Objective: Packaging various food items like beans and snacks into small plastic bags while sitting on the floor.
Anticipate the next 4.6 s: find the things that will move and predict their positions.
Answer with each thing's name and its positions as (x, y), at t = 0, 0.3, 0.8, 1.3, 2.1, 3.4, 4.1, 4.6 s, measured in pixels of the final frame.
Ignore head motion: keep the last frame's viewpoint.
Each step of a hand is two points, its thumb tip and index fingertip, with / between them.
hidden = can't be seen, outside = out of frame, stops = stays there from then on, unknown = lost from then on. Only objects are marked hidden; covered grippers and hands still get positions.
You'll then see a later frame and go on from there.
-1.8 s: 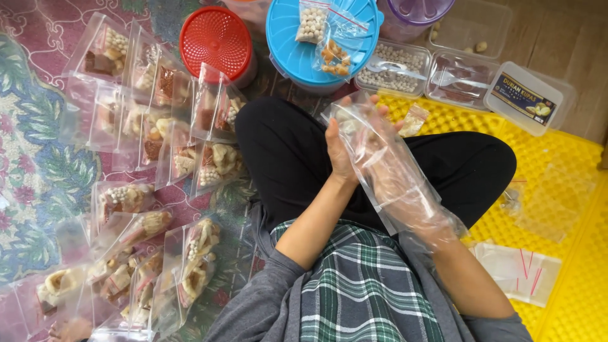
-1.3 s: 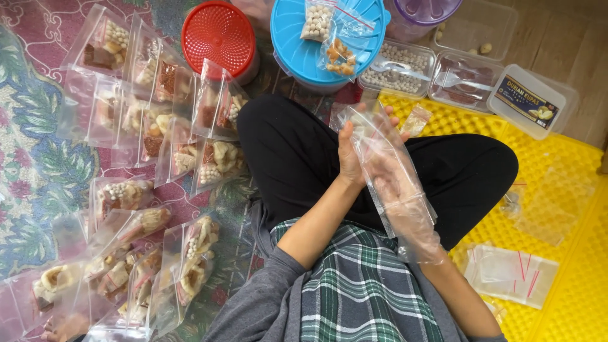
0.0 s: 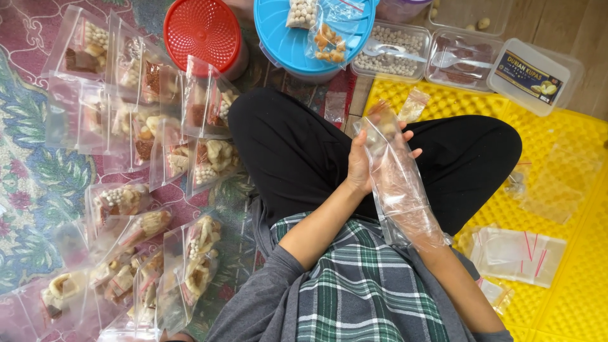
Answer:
clear plastic pouch: (394, 173) (388, 171) (384, 166) (375, 138) (375, 127) (371, 137) (373, 133) (377, 133)
clear rectangular lid with durian label: (528, 77) (528, 77) (528, 77) (549, 62) outside outside stops
left hand: (363, 129)/(381, 116) (357, 126)/(376, 113) (345, 113)/(372, 107) (337, 96)/(366, 99) (331, 83)/(365, 85) (329, 88)/(361, 81) (329, 90)/(362, 88) (332, 88)/(366, 90)
right hand: (374, 187)/(360, 168) (378, 210)/(362, 192) (386, 219)/(370, 200) (507, 95)/(510, 88) (483, 22)/(486, 31) (509, 37)/(506, 49) outside outside

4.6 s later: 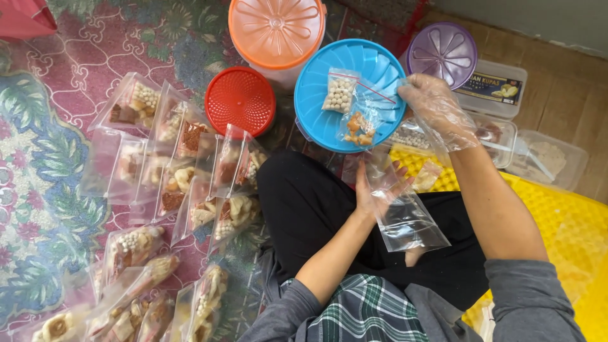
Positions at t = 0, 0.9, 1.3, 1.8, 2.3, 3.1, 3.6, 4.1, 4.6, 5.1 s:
clear plastic pouch: (401, 204) (403, 206) (402, 202) (402, 203) (403, 203) (399, 192) (394, 194) (393, 197) (396, 204) (401, 204)
round blue lid: (350, 95) (468, 45) (440, 74) stops
small packet of white balls: (339, 93) (466, 33) (434, 56) stops
small packet of orange snacks: (360, 127) (459, 76) (436, 91) stops
long beige cracker: hidden hidden hidden hidden (330, 92) (462, 165) (436, 227) (390, 193) (385, 170) (385, 168)
left hand: (360, 158)/(391, 162) (362, 159)/(383, 161) (362, 157)/(383, 156) (354, 152)/(387, 153) (356, 153)/(388, 154) (350, 156)/(374, 154) (355, 158)/(373, 158) (347, 156)/(389, 149) (356, 159)/(392, 152) (373, 160)/(395, 156)
right hand: (388, 87)/(389, 91) (504, 69)/(500, 69) (498, 59)/(504, 59) (333, 136)/(307, 125) (328, 98)/(327, 88) (468, 179)/(487, 148) (443, 247)/(435, 240) (394, 221)/(397, 200) (378, 208)/(371, 168) (383, 206)/(366, 174)

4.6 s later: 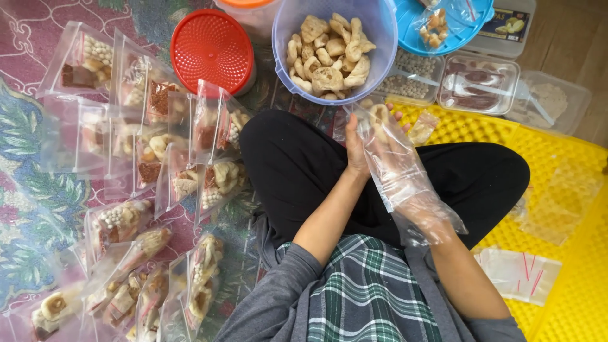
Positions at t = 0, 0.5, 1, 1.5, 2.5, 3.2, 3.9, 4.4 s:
curved pale cracker: hidden hidden hidden hidden (350, 40) (468, 208) (418, 184) (401, 185)
left hand: (348, 113)/(387, 103) (366, 113)/(389, 107) (352, 112)/(369, 108) (356, 110)/(379, 107) (355, 107)/(374, 103) (347, 111)/(370, 106) (345, 111)/(373, 106) (350, 113)/(375, 104)
right hand: (373, 164)/(365, 120) (378, 161)/(359, 127) (444, 230)/(426, 200) (357, 78)/(355, 72) (360, 19)/(354, 26) (462, 221)/(479, 210) (419, 211)/(429, 201) (416, 217)/(408, 204)

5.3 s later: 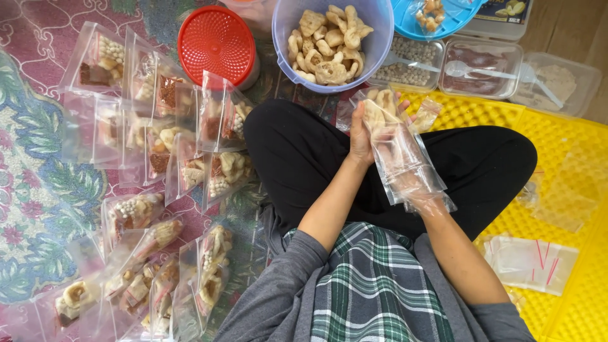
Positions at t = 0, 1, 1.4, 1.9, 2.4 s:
curved pale cracker: (375, 115) (368, 108) stops
right hand: (378, 175)/(379, 165) (382, 170)/(382, 151) (378, 159)/(378, 136) (372, 151)/(371, 122) (403, 189)/(389, 159)

